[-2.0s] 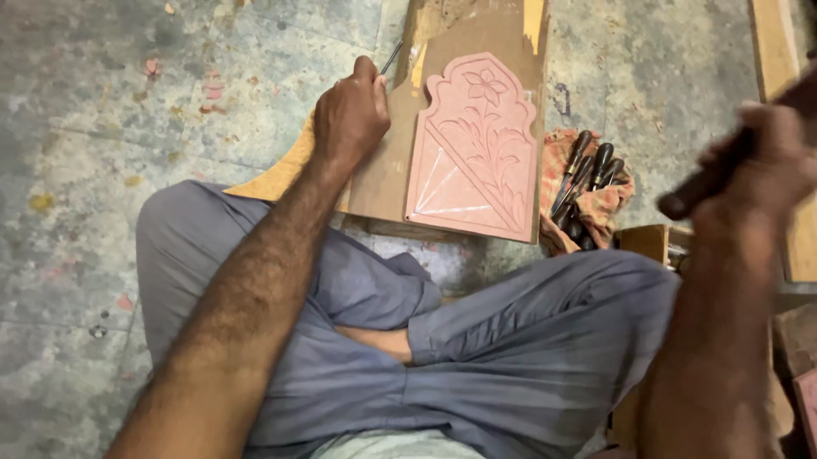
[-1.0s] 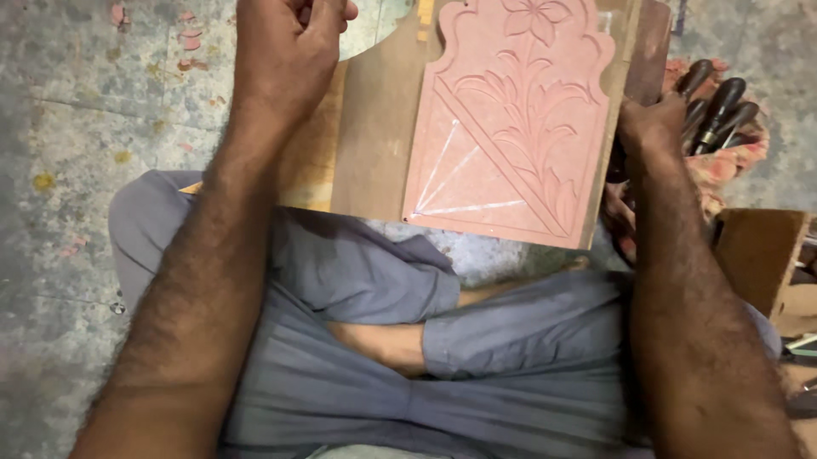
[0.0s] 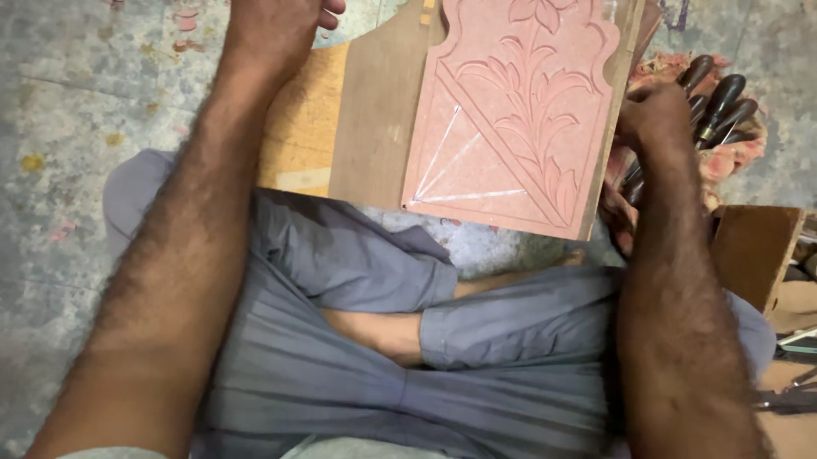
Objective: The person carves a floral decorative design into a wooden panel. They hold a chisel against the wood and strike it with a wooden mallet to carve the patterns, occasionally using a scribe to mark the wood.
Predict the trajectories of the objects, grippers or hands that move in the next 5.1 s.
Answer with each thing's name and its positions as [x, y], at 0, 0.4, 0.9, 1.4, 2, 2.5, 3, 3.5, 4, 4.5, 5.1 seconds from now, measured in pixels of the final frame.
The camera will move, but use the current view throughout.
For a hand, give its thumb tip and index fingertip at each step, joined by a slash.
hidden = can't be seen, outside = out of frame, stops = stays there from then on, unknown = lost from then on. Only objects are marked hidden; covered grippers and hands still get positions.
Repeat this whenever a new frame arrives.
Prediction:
thin metal chisel: hidden hidden hidden hidden [322, 47] [313, 48] [313, 48] [309, 46] [313, 44] [306, 36] [316, 40]
left hand: outside outside/[331, 2] outside/[333, 7] [358, 20]/[362, 23] [329, 48]/[321, 62] [316, 44]/[316, 59] [317, 44]/[317, 60] [313, 42]/[314, 58] [315, 44]/[313, 59] [309, 35]/[308, 52] [316, 41]/[317, 57]
right hand: [609, 102]/[618, 111] [668, 93]/[665, 103] [683, 135]/[673, 144] [799, 141]/[796, 142] [662, 115]/[655, 124] [662, 117]/[656, 123] [662, 124]/[665, 130] [663, 120]/[661, 128] [665, 116]/[660, 123] [662, 125]/[657, 129] [664, 120]/[655, 128]

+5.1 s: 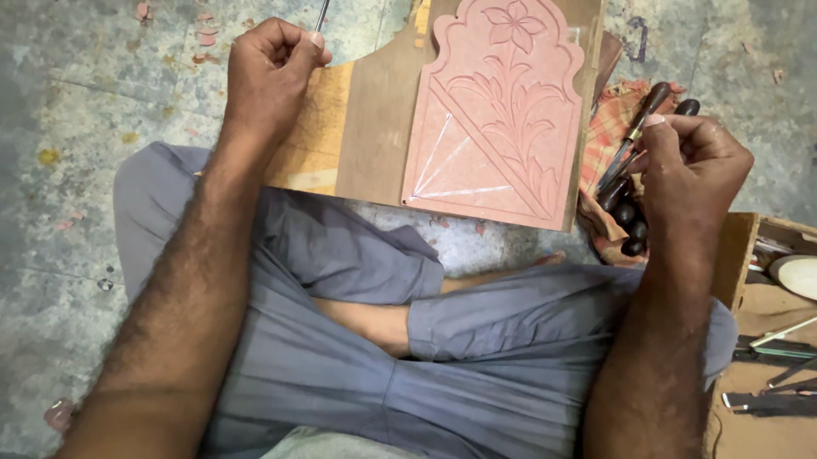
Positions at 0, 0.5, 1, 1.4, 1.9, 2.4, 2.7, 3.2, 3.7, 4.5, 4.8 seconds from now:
thin metal chisel: [317, 33] [318, 33] [313, 30] [284, 26] [388, 53] [478, 60] [484, 63] [492, 66] [494, 71] [493, 70] [491, 76]
dark wooden block mallet: [606, 61] [606, 61] [606, 61] [606, 61] [621, 62] [755, 57] [752, 111] [670, 47] [652, 54] [605, 52] [618, 52]
left hand: [317, 35]/[317, 51] [319, 35]/[318, 52] [314, 32]/[315, 49] [289, 8]/[296, 22] [393, 69]/[396, 40] [476, 89]/[480, 78] [480, 93]/[486, 83] [483, 96]/[489, 88] [487, 98]/[492, 93] [484, 102]/[487, 94] [483, 106]/[488, 99]
right hand: [656, 121]/[647, 128] [587, 157]/[592, 158] [578, 168]/[585, 170] [642, 136]/[636, 146] [542, 115]/[533, 113] [699, 94]/[712, 92] [740, 76]/[779, 54] [637, 103]/[693, 25] [620, 105]/[669, 26] [615, 114]/[663, 31] [617, 114]/[671, 24]

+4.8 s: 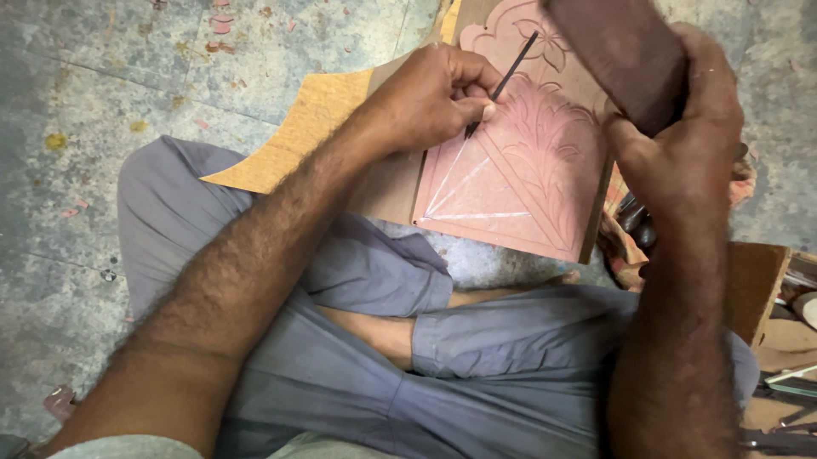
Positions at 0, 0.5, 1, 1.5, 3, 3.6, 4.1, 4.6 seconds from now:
thin metal chisel: [503, 83] [498, 87] [495, 93] [489, 96] [478, 113] [477, 118] [474, 121] [470, 126]
dark wooden block mallet: [620, 57] [631, 58] [628, 57] [622, 57] [614, 74] [570, 90] [564, 95] [563, 99]
left hand: [495, 110]/[499, 104] [491, 113]/[498, 106] [490, 120]/[493, 112] [485, 120]/[489, 116] [474, 132]/[479, 126] [471, 134]/[477, 130] [467, 137]/[473, 134] [463, 142]/[471, 139]
right hand: [620, 119]/[669, 36] [615, 122]/[668, 42] [601, 124]/[657, 42] [595, 123]/[649, 48] [578, 144]/[632, 79] [578, 151]/[621, 85] [578, 154]/[618, 86] [575, 158]/[619, 90]

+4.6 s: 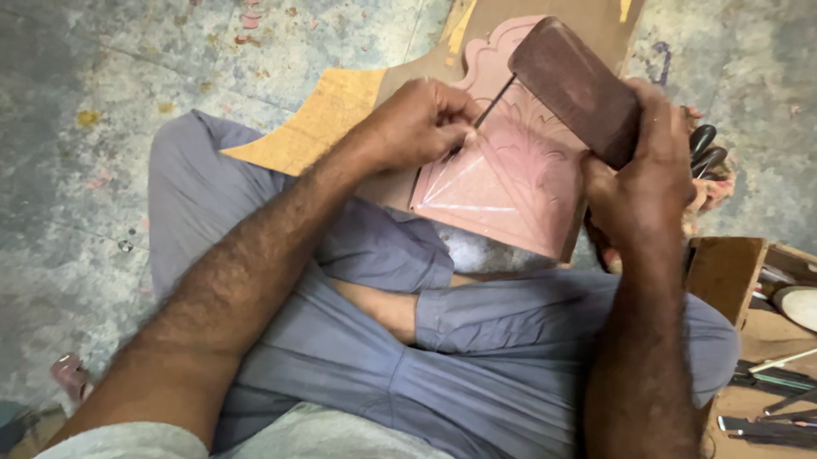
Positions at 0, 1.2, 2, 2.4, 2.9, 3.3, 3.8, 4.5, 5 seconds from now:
thin metal chisel: [480, 119] [474, 129] [470, 136] [465, 139] [460, 144] [462, 149] [460, 153] [457, 156] [452, 160]
dark wooden block mallet: [580, 93] [602, 90] [561, 115] [597, 104] [588, 112] [553, 132] [552, 134] [598, 116] [589, 120]
left hand: [472, 134]/[480, 132] [465, 145]/[471, 144] [458, 151]/[469, 149] [457, 156]/[467, 152] [455, 158]/[465, 156] [451, 162]/[462, 161] [452, 167]/[459, 164] [448, 174]/[455, 170] [445, 177]/[453, 176]
right hand: [588, 155]/[639, 86] [576, 165]/[619, 101] [578, 168]/[615, 111] [572, 168]/[620, 110] [571, 175]/[624, 121] [574, 186]/[610, 127] [571, 188]/[609, 132] [566, 189]/[617, 130] [565, 187]/[606, 135]

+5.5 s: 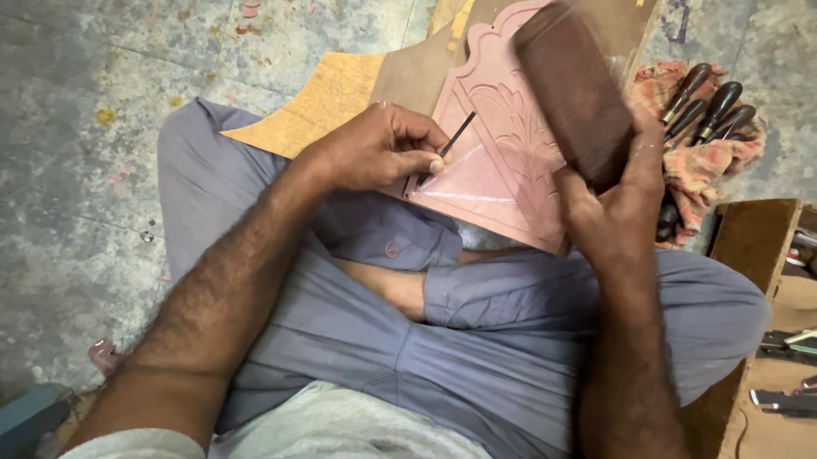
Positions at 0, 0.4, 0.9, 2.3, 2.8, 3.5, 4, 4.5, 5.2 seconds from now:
thin metal chisel: [446, 149] [446, 155] [444, 159] [418, 165] [412, 139] [404, 104] [443, 72] [441, 89] [527, 23]
dark wooden block mallet: [577, 97] [538, 125] [537, 129] [624, 42] [626, 44] [679, 40] [605, 6] [540, 29] [688, 14]
pink carved panel on backing board: [508, 129] [508, 129] [508, 129] [494, 77] [500, 69] stops
left hand: [439, 168]/[448, 164] [438, 173]/[445, 167] [437, 177]/[447, 172] [410, 188]/[405, 179] [406, 214]/[392, 211] [410, 123]/[410, 128] [445, 94]/[448, 86] [442, 108]/[445, 98] [519, 53]/[528, 41]
right hand: [567, 168]/[616, 103] [569, 175]/[606, 109] [566, 181]/[595, 116] [589, 106]/[615, 72] [592, 105]/[613, 72] [631, 99]/[658, 75] [591, 76]/outside [574, 95]/[600, 9] [651, 97]/[721, 24]

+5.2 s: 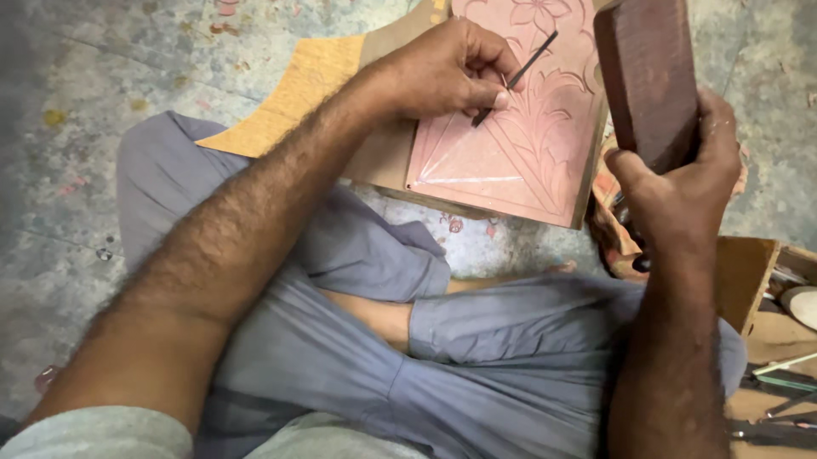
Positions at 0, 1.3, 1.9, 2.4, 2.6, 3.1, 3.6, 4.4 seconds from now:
thin metal chisel: [516, 79] [523, 86] [516, 92] [512, 96] [510, 96] [504, 99] [499, 105] [492, 118]
dark wooden block mallet: [648, 83] [682, 76] [652, 76] [639, 82] [669, 75] [644, 78] [640, 79] [587, 106]
left hand: [508, 103]/[515, 94] [509, 112]/[518, 102] [502, 113]/[509, 109] [497, 117]/[506, 113] [495, 118]/[503, 117] [494, 120]/[499, 118] [489, 125]/[496, 122] [484, 132]/[489, 129]
right hand: [621, 149]/[675, 93] [623, 139]/[698, 74] [614, 152]/[679, 80] [615, 151]/[681, 83] [604, 147]/[682, 84] [596, 152]/[658, 88] [595, 155]/[663, 91] [589, 165]/[639, 101]

